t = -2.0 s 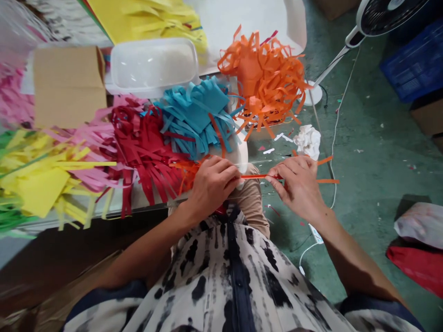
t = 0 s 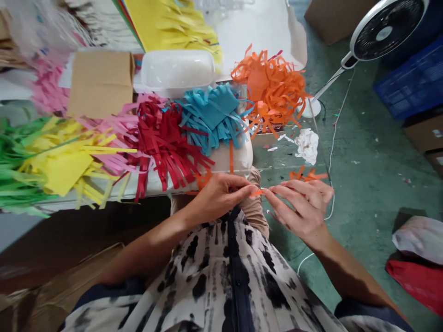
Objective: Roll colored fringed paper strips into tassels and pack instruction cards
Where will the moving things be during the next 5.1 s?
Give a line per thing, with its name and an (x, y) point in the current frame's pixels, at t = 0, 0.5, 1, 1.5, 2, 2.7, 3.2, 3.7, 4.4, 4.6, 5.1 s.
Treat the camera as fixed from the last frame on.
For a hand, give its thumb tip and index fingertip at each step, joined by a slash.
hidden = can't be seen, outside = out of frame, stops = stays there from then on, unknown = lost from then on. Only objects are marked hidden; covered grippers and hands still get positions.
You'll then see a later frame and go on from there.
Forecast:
orange fringed paper tassel: (257, 193) (252, 202) (245, 194) (242, 190) (231, 187) (176, 185) (154, 182) (165, 191) (183, 198) (189, 195) (198, 199)
left hand: (259, 190)/(257, 199) (265, 188)/(257, 192) (268, 178)/(259, 179) (257, 174)/(252, 162) (244, 167)/(241, 168) (185, 166)/(189, 172) (159, 156)/(164, 158) (181, 175)/(183, 175) (200, 179)/(200, 180) (203, 178)/(205, 172) (208, 175)/(210, 174)
right hand: (270, 195)/(264, 195) (264, 178)/(263, 181) (264, 164)/(263, 169) (301, 147)/(299, 137) (306, 138)/(304, 140) (192, 75)/(194, 80) (157, 136)/(166, 137) (176, 169)/(180, 170) (193, 174)/(199, 179) (207, 166)/(209, 173) (211, 171)/(212, 168)

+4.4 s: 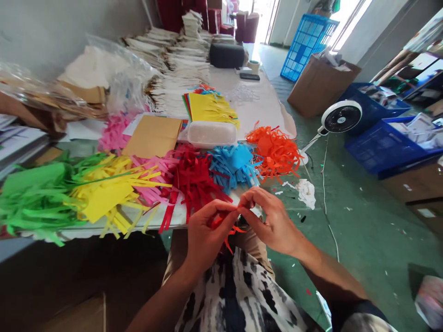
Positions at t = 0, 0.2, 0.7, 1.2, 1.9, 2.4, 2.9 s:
orange fringed paper tassel: (229, 226) (234, 224) (236, 229) (270, 220) (276, 196) (276, 197) (279, 191)
left hand: (241, 212)/(238, 213) (244, 212)/(241, 207) (246, 210)/(242, 209) (265, 226)/(262, 241) (259, 163)/(266, 164) (258, 152)/(259, 157) (268, 131)/(260, 137)
right hand: (240, 208)/(242, 212) (249, 203)/(250, 207) (249, 206)/(248, 204) (296, 191)/(295, 193) (281, 151)/(278, 154) (269, 141)/(265, 143) (267, 137)/(267, 138)

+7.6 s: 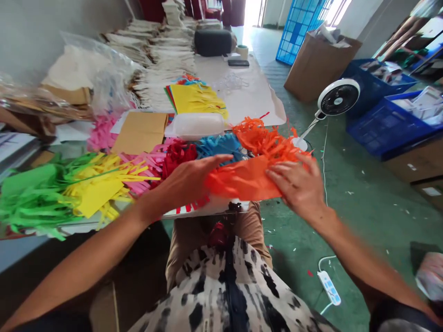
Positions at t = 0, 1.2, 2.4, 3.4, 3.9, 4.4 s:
orange fringed paper strip: (248, 179) (242, 190) (243, 187) (247, 187) (247, 185) (243, 191)
left hand: (211, 182)/(230, 158) (238, 203)/(240, 202) (240, 198)/(248, 192) (240, 199)/(244, 196) (243, 195)/(244, 191) (235, 196)/(234, 198)
right hand: (278, 178)/(264, 174) (256, 201)/(253, 201) (254, 183)/(260, 188) (258, 197)/(254, 192) (251, 191)/(250, 189) (254, 193)/(255, 196)

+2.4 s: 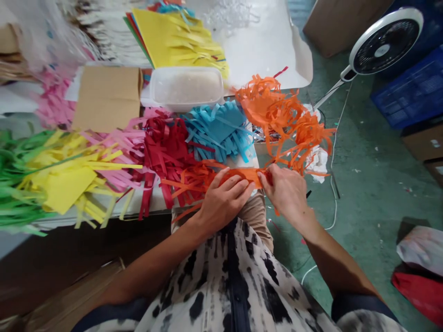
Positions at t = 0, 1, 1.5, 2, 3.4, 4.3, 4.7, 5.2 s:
left hand: (245, 192)/(255, 184) (245, 192)/(250, 187) (248, 187)/(250, 182) (239, 190)/(237, 190) (239, 189)/(241, 189) (233, 177)/(226, 179) (241, 182)/(245, 180) (243, 184)/(241, 184)
right hand: (262, 172)/(269, 176) (267, 191)/(262, 184) (259, 183)/(257, 180) (263, 187)/(263, 189) (268, 191)/(261, 186) (260, 179)/(265, 181) (258, 185)/(249, 183) (263, 187)/(260, 185)

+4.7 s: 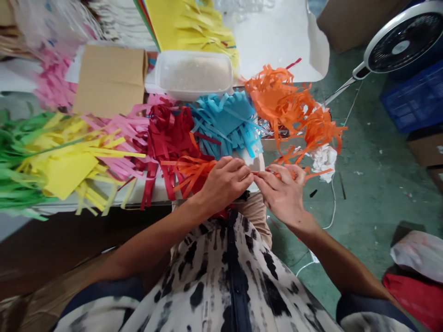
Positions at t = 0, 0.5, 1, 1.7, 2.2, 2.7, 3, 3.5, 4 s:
orange fringed paper strip: (254, 173) (258, 175) (255, 174) (254, 172) (252, 171) (250, 182) (246, 182) (248, 182) (234, 203)
left hand: (247, 177)/(250, 175) (248, 179)/(246, 179) (248, 172)/(244, 173) (242, 170)/(236, 170) (244, 177)/(246, 175) (244, 196)/(245, 194) (232, 189)/(239, 188) (229, 192)/(238, 186) (226, 211)/(235, 210)
right hand: (264, 180)/(254, 178) (269, 183)/(265, 181) (260, 177)/(261, 174) (265, 173)/(268, 176) (260, 183)/(255, 177) (260, 187)/(255, 179) (255, 180)/(256, 177) (262, 180)/(259, 177) (240, 205)/(239, 201)

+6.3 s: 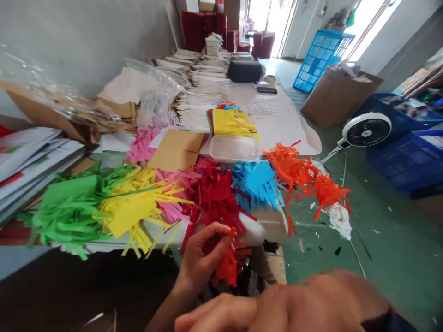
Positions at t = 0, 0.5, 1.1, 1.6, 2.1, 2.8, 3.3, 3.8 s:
orange fringed paper strip: (228, 261) (203, 245) (198, 228) (216, 228) (252, 254) (269, 284) (268, 275) (276, 274)
left hand: (234, 238)/(232, 238) (206, 221)/(209, 226) (203, 202)/(206, 206) (226, 213)/(230, 213) (265, 245)/(272, 243) (281, 272)/(299, 271) (292, 277)/(288, 265) (285, 263)/(284, 264)

